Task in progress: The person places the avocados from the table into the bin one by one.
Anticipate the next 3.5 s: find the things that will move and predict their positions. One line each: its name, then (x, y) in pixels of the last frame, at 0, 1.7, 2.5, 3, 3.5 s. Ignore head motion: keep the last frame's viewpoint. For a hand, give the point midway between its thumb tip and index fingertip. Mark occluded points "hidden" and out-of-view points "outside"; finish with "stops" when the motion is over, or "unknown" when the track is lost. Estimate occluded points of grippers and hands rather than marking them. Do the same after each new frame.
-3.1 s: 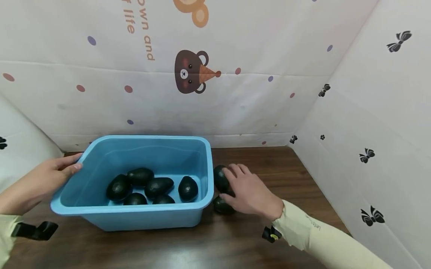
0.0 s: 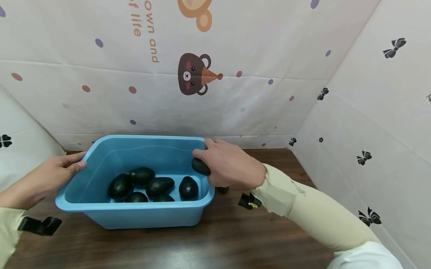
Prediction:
dark green avocado: (202, 166) (168, 177) stops
dark green avocado: (223, 185) (223, 185) (221, 179) (220, 177) (223, 168)
right hand: (202, 169) (203, 131) (213, 175) (214, 178) (220, 171)

